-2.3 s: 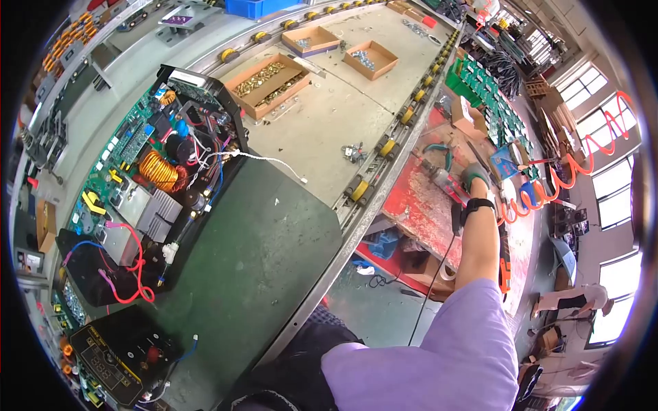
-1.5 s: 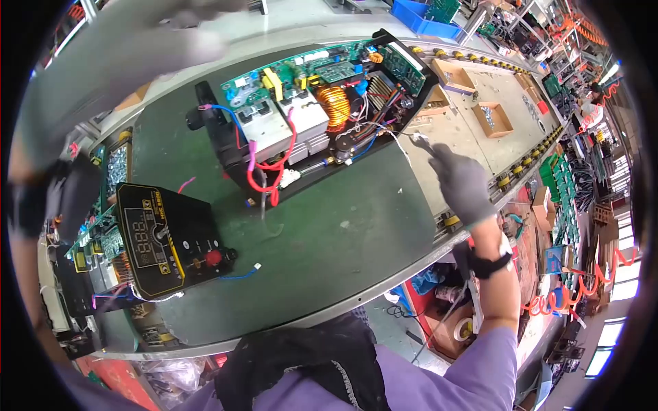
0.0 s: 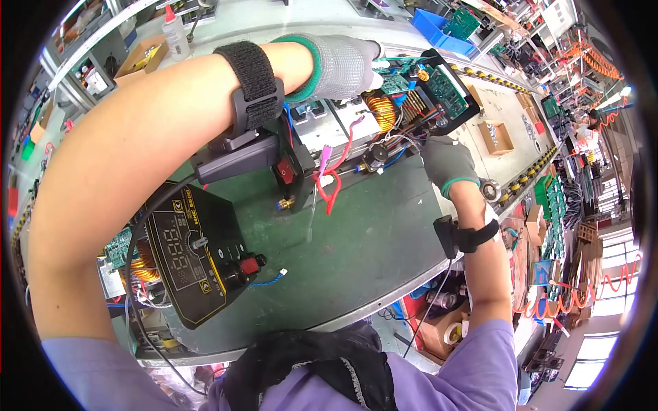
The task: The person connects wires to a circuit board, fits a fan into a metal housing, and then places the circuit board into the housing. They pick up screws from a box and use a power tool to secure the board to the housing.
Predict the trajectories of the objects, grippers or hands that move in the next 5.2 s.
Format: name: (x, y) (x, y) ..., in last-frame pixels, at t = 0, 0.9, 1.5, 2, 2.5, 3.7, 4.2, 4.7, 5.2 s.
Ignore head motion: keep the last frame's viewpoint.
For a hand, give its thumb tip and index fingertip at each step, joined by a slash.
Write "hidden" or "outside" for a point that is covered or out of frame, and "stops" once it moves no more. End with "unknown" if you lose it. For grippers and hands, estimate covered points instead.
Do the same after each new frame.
steel open-end wrench: (415, 144) (263, 315) (262, 349) (266, 351) (305, 317) hidden hidden hidden hidden
open welder assembly with red wires: (365, 128) (346, 125) (346, 125) (346, 125) (346, 125) (346, 125) (346, 125) (356, 116) (363, 111)
open welder assembly with clear hose: (180, 257) (180, 257) (144, 246) (143, 251) (132, 259) (139, 248) (144, 242) (141, 246) (130, 273)
right hand: (433, 156)/(432, 154) (267, 331)/(276, 340) (235, 298)/(236, 323) (238, 292)/(240, 310) (313, 339)/(306, 328) (330, 282)/(322, 263) (412, 171)/(413, 160) (403, 149)/(406, 147) (441, 159)/(458, 143)

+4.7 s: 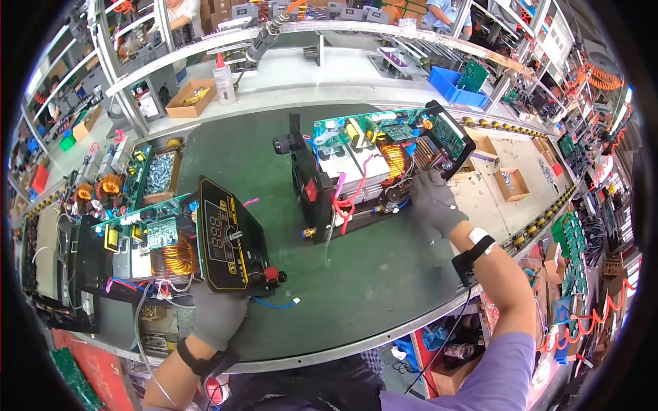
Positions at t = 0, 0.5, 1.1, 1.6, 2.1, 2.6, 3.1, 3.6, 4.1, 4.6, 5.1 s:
open welder assembly with red wires: (375, 164) (382, 162) (392, 167) (297, 158) (346, 142) (346, 142) hidden hidden hidden hidden hidden
open welder assembly with clear hose: (175, 247) (163, 256) (178, 254) (208, 290) (311, 255) (522, 189) hidden hidden hidden hidden hidden
green conveyor pallet: (303, 241) (303, 241) (303, 241) (303, 241) (303, 241) (482, 190) (531, 174) hidden hidden hidden hidden
green conveyor pallet: (108, 303) (108, 303) (108, 303) (108, 303) (108, 303) (108, 303) (108, 303) (97, 276) (122, 279) (281, 259) (281, 259)
black L-shaped metal housing with fan: (78, 277) (78, 277) (78, 277) (78, 277) (78, 277) (78, 277) (78, 277) (78, 277) (78, 277) (224, 293) (331, 294)
black L-shaped metal housing with fan: (60, 277) (60, 277) (60, 277) (60, 277) (60, 277) (60, 277) (60, 277) (60, 277) (60, 277) (134, 295) (180, 290)
left hand: (245, 296)/(248, 280) (115, 309)/(79, 302) (153, 304)/(153, 296) (191, 355)/(188, 345) (265, 344)/(265, 314) (491, 243)/(487, 232) (167, 301)/(163, 266) (122, 328)/(106, 313) (161, 336)/(137, 321) (175, 374)/(176, 366) (157, 353)/(141, 316)
right hand: (416, 193)/(419, 191) (451, 201)/(466, 185) (433, 168)/(439, 183) (364, 167)/(377, 179) (483, 247)/(489, 237) (519, 317)/(524, 306) (373, 306)/(372, 290) (330, 314)/(331, 300) (326, 312)/(325, 299) (237, 375)/(223, 333) (408, 313)/(375, 306)

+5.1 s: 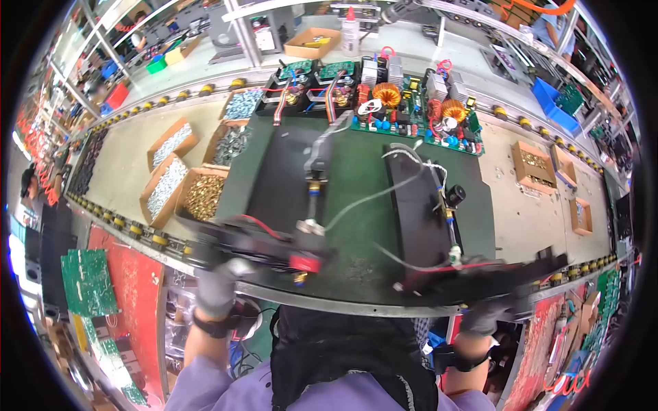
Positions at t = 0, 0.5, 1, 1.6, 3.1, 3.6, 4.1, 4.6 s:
black L-shaped metal housing with fan: (437, 247) (455, 207) (478, 209) (510, 168) (496, 226) (491, 214) (498, 211) (497, 205)
black L-shaped metal housing with fan: (280, 211) (266, 147) (266, 140) stops
left hand: (250, 265)/(236, 223) (262, 144)/(246, 119) (408, 145)/(412, 131) (512, 203)/(509, 195) (514, 196)/(514, 190) (432, 200)/(433, 183) (434, 140)/(436, 137) (484, 144)/(488, 152)
right hand: (507, 274)/(477, 265) (516, 204)/(508, 198) (532, 188)/(527, 173) (524, 170)/(521, 164) (529, 194)/(534, 170) (526, 194)/(521, 173) (527, 210)/(530, 185) (518, 183)/(509, 167)

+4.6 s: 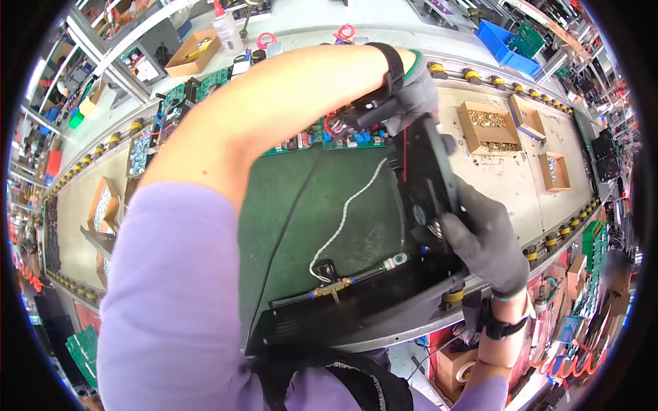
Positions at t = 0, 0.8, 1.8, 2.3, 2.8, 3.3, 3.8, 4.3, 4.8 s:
black L-shaped metal housing with fan: (401, 272) (387, 271) (225, 269) (225, 269) (275, 302) (405, 247) (384, 204) (403, 212) (377, 184)
black L-shaped metal housing with fan: (103, 241) (103, 241) (159, 260) (180, 259) stops
green circuit board with heatsinks and coil: (355, 132) (355, 132) (355, 132) (355, 132) (362, 91) outside outside (317, 340) (318, 340)
left hand: (408, 131)/(418, 138) (98, 199)/(106, 157) (125, 234)/(133, 212) (127, 213)/(130, 169) (206, 338)/(207, 313) (287, 282)/(303, 252) (294, 215)/(298, 194) (274, 266)/(302, 218) (246, 268)/(267, 229)
right hand: (448, 216)/(437, 185) (432, 202)/(434, 172) (196, 285)/(164, 248) (344, 38)/(359, 25) (365, 58)/(381, 52) unknown

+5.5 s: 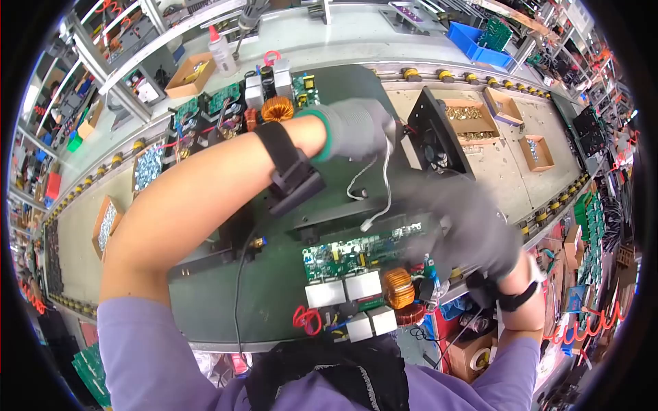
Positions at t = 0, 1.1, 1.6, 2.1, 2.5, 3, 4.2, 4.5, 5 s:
green circuit board with heatsinks and coil: (368, 283) (368, 283) (345, 312) (335, 315) (338, 307) (339, 305) (334, 306) (333, 309) (327, 310)
left hand: (385, 152)/(385, 147) (386, 116)/(386, 98) (276, 346)/(267, 323) (298, 324)/(285, 318) (281, 313)/(279, 305) (194, 293)/(195, 275) (265, 324)/(261, 310) (315, 322)/(309, 324) (277, 302)/(269, 298)
right hand: (405, 241)/(398, 193) (474, 103)/(472, 82) (358, 342)/(359, 319) (337, 331)/(333, 321) (332, 326)/(324, 317) (331, 320)/(315, 310) (333, 323)/(315, 312) (333, 328)/(317, 317) (325, 326)/(322, 319)

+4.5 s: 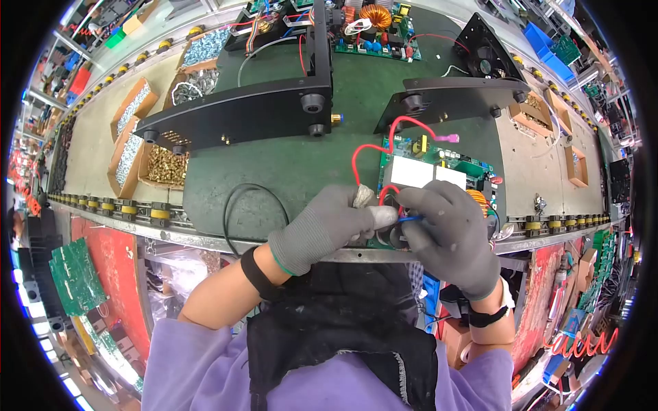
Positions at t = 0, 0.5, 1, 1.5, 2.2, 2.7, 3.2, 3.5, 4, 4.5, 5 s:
black L-shaped metal housing with fan: (262, 108) (262, 108) (262, 108) (262, 108) (262, 108) (262, 108) (262, 108) (293, 103) (297, 123) (291, 86) (198, 105)
green circuit board with heatsinks and coil: (434, 190) (427, 190) (424, 185) (428, 198) (522, 195) (466, 196) (474, 188) (475, 198) stops
green circuit board with heatsinks and coil: (377, 25) (377, 25) (377, 25) (377, 25) (377, 25) (377, 25) (377, 25) (377, 25) (389, 25) outside (256, 222)
left hand: (391, 216)/(375, 223) (342, 187)/(335, 178) (357, 190)/(365, 171) (373, 79)/(374, 67) (344, 197)/(346, 166) (429, 197)/(433, 182) (402, 196)/(380, 175) (207, 84)/(199, 54) (218, 127)/(221, 93) (238, 87)/(233, 66) (114, 184)/(127, 160)
right hand: (416, 224)/(409, 199) (410, 217)/(410, 206) (413, 232)/(402, 223) (484, 170)/(501, 127) (505, 265)/(523, 225) (509, 239)/(507, 223) (587, 213)/(590, 200) outside (391, 9)/(396, 0) unknown

